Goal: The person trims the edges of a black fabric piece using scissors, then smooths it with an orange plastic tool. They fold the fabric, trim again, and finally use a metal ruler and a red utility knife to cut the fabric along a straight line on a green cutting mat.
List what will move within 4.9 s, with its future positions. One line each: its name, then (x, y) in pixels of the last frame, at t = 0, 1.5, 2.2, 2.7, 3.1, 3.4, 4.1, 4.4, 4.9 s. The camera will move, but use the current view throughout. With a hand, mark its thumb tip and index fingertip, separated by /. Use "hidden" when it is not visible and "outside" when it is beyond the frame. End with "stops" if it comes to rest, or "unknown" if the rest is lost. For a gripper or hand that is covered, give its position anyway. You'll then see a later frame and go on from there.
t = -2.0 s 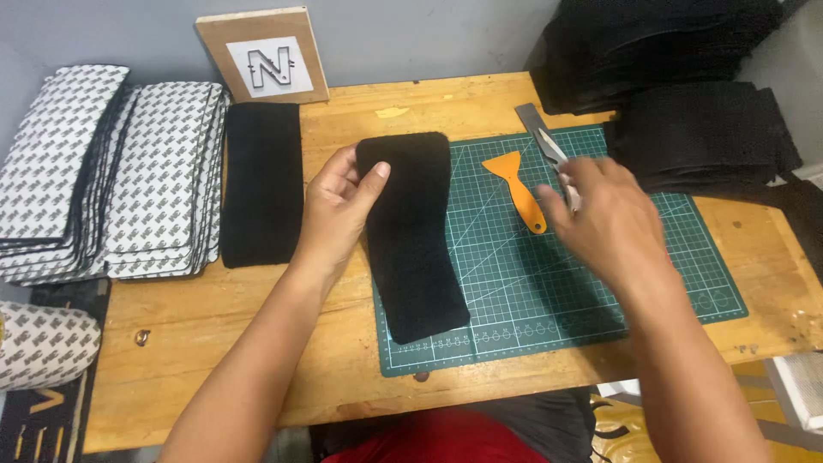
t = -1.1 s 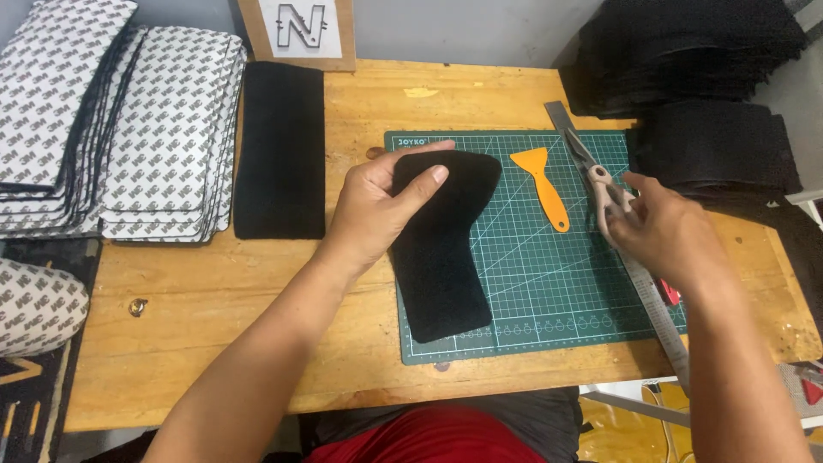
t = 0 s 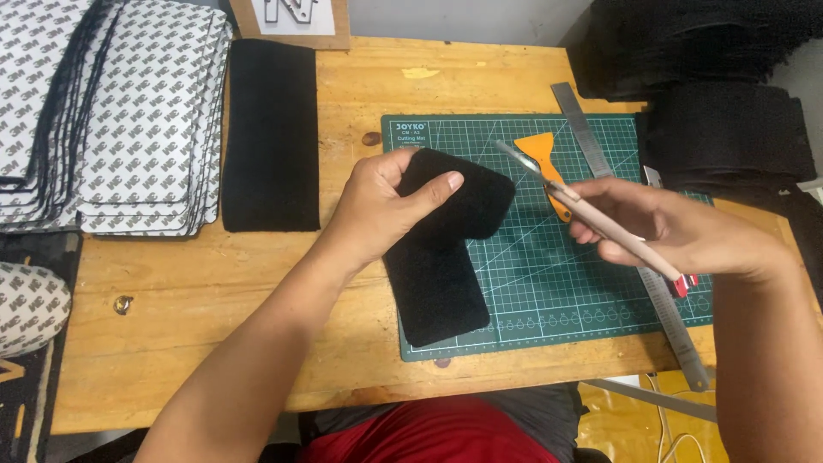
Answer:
black fabric piece: (435, 244) (438, 246) (439, 251) (439, 249) (442, 237) (445, 236) (450, 214) (470, 190) (463, 188)
beige-handled scissors: (571, 198) (536, 202) (524, 197) (522, 186) (616, 148) (613, 155) stops
left hand: (457, 179)/(455, 181) (462, 188)/(458, 188) (464, 193)/(469, 188) (465, 195)/(459, 196) (426, 165)/(438, 147) (429, 160)/(446, 137) (428, 150)/(421, 101) (439, 175)/(435, 155) (484, 195)/(461, 146)
right hand: (605, 256)/(565, 195) (574, 253)/(542, 201) (560, 250)/(527, 195) (554, 241)/(528, 184) (624, 186)/(630, 153) (614, 195)/(634, 159) (465, 177)/(466, 166) (486, 151)/(486, 142) (499, 188)/(462, 166)

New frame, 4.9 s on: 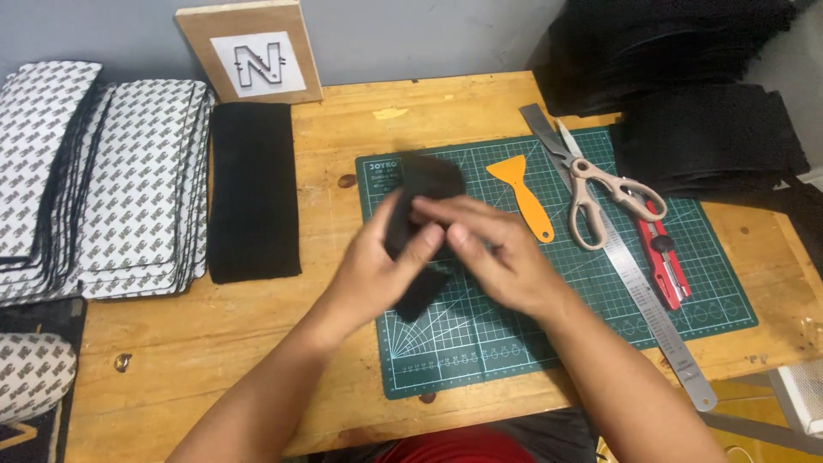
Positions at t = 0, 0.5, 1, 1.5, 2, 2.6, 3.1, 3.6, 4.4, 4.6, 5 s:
black fabric piece: (422, 229) (413, 196) (426, 216) (432, 220) (439, 229) (443, 233) stops
orange plastic scraper: (521, 193) (520, 190) (515, 187) (497, 203) (474, 238) (455, 155) (452, 214) (425, 166) (402, 154) (430, 180) (451, 163)
left hand: (441, 234)/(422, 186) (364, 197)/(393, 187) (411, 239)/(389, 181) (438, 272)/(422, 233) (457, 298)/(435, 269) (455, 303)/(432, 273) (459, 305)/(435, 278) (452, 311)/(429, 284) stops
right hand: (450, 228)/(418, 208) (515, 212)/(540, 199) (515, 206)/(534, 191) (487, 232)/(489, 194) (476, 263)/(476, 243) (465, 168)/(459, 156) (458, 235)/(451, 210) (433, 181)/(423, 168) (415, 166)/(410, 154) (438, 196)/(432, 186) (456, 179)/(451, 164)

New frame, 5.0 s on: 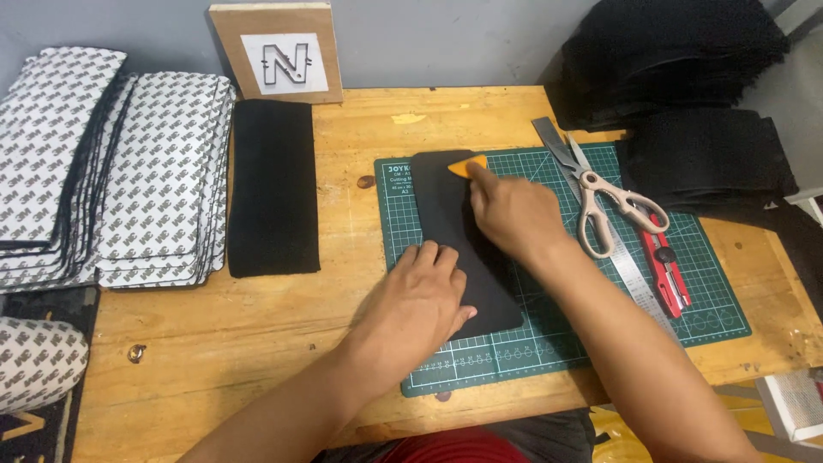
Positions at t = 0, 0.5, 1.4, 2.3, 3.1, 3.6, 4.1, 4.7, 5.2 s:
black fabric piece: (460, 240) (461, 228) (444, 209) (473, 224) (469, 242) (472, 246) (475, 255) (470, 255) (469, 261)
orange plastic scraper: (471, 168) (520, 180) (551, 166) (488, 263) (476, 194) (481, 202) (479, 182) (473, 228) (453, 211)
left hand: (469, 314)/(447, 285) (452, 272)/(445, 241) (455, 280)/(437, 262) (448, 291)/(444, 267) (470, 307)/(460, 282) (477, 307)/(471, 289) (480, 317)/(471, 283) stops
right hand: (476, 183)/(469, 169) (521, 198)/(531, 163) (547, 184)/(562, 155) (496, 291)/(496, 272) (486, 212)/(481, 203) (491, 217)/(486, 211) (487, 196)/(483, 186) (484, 246)/(477, 223) (463, 222)/(460, 214)

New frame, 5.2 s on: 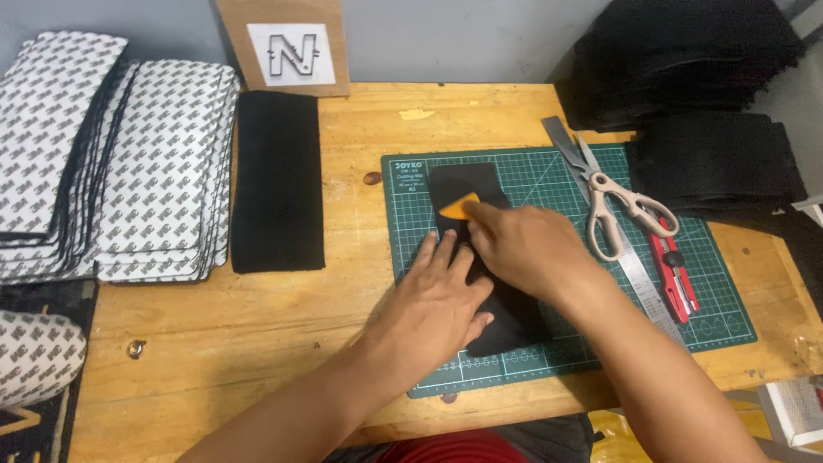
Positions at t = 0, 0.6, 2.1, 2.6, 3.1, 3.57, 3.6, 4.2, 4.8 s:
orange plastic scraper: (463, 208) (492, 233) (529, 287) (492, 171) (505, 268) (454, 171) (454, 169) (503, 191) (588, 162)
left hand: (490, 316)/(482, 287) (487, 315)/(481, 285) (492, 316)/(469, 278) (491, 314)/(470, 281) (490, 316)/(452, 265) (490, 317)/(452, 266) (490, 317)/(453, 266) (488, 318)/(460, 259) (487, 301)/(463, 263)
right hand: (474, 220)/(469, 211) (502, 257)/(496, 239) (535, 316)/(525, 280) (488, 185)/(489, 186) (504, 291)/(496, 262) (454, 185)/(454, 190) (453, 182)/(455, 190) (495, 207)/(489, 192) (509, 184)/(523, 135)

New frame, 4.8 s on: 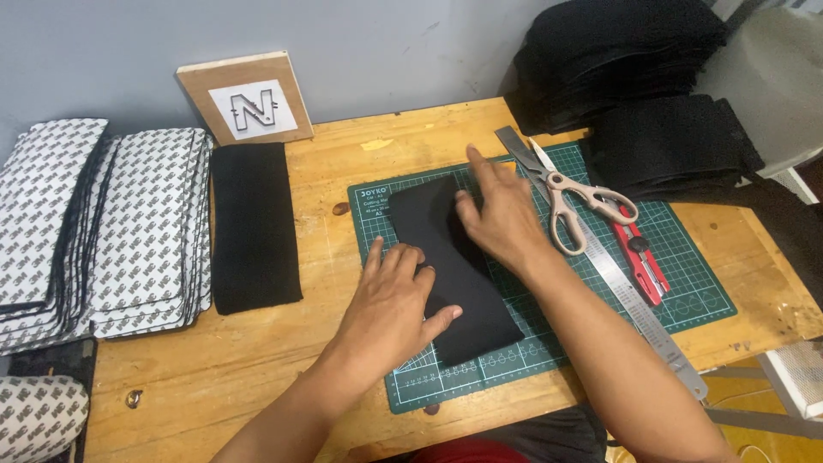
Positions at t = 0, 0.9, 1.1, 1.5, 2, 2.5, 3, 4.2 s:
black fabric piece: (450, 268) (439, 281) (443, 277) (443, 276) (441, 281) (444, 295) (430, 277) (428, 266)
orange plastic scraper: (507, 167) (495, 186) stops
left hand: (454, 309)/(430, 276) (369, 213)/(380, 214) (371, 218)/(378, 202) (382, 219)/(385, 208) (385, 220)/(385, 205) (404, 229)/(401, 212) (404, 227)/(387, 195) (411, 235)/(407, 227)
right hand: (464, 195)/(470, 149) (444, 203)/(441, 165) (449, 197)/(446, 163) (452, 194)/(448, 162) (450, 195)/(445, 170) (421, 233)/(423, 197) (417, 235)/(406, 219) (422, 229)/(422, 217)

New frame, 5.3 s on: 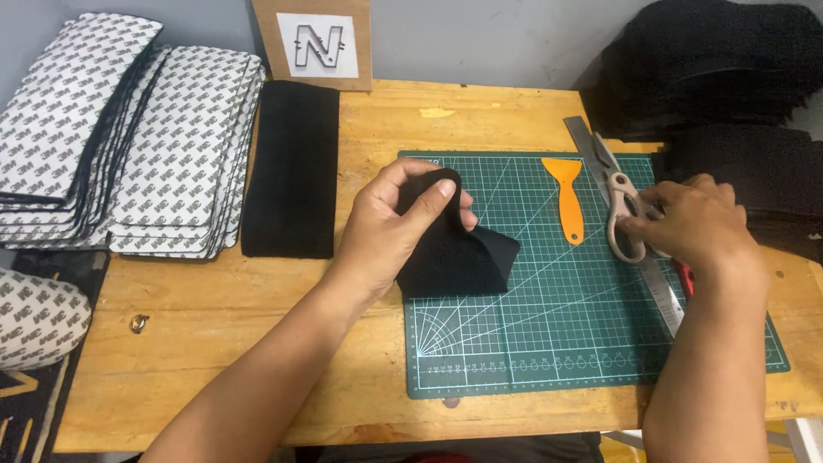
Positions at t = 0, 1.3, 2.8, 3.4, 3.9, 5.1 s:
black fabric piece: (447, 247) (433, 242) (431, 257) (430, 257) stops
beige-handled scissors: (620, 185) (606, 117) (476, 203) stops
right hand: (619, 223)/(642, 197) (608, 203)/(580, 147) (488, 265)/(468, 219) (488, 261)/(468, 217) (488, 262)/(468, 215) (491, 259)/(480, 222)

